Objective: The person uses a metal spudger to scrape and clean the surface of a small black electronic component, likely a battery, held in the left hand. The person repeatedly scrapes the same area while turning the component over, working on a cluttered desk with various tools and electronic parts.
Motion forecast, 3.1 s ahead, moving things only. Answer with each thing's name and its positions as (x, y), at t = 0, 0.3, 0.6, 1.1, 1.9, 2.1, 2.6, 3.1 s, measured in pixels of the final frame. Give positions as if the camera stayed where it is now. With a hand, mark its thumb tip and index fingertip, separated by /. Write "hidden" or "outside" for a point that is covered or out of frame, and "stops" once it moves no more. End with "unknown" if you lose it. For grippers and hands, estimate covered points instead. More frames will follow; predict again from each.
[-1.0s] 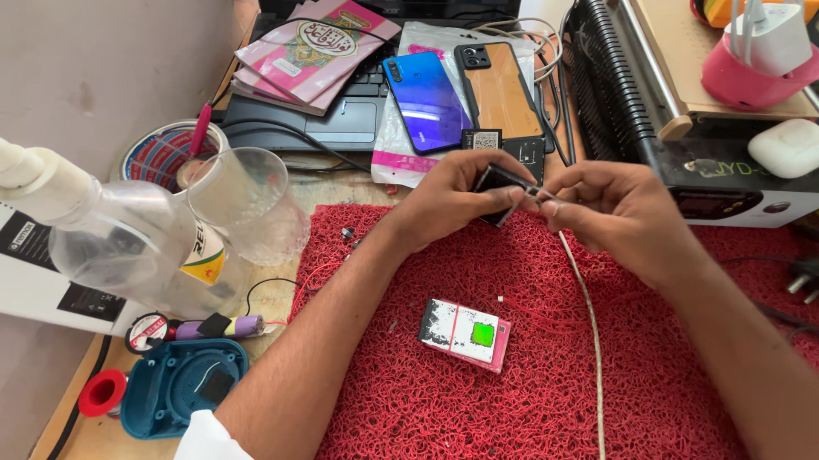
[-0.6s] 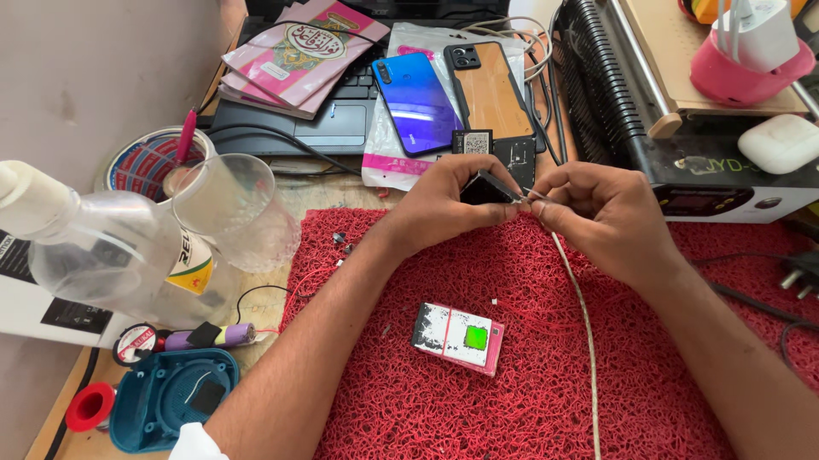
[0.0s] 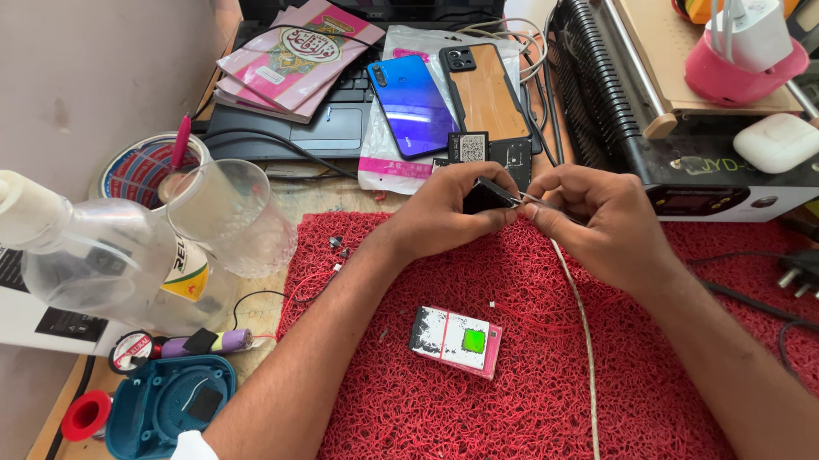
right hand: (530, 215)/(530, 203) (529, 215)/(526, 200) (533, 210)/(521, 193) (536, 211)/(521, 193) (533, 216)/(516, 198) (532, 216)/(514, 198) (529, 222)/(510, 200) (529, 221)/(508, 199)

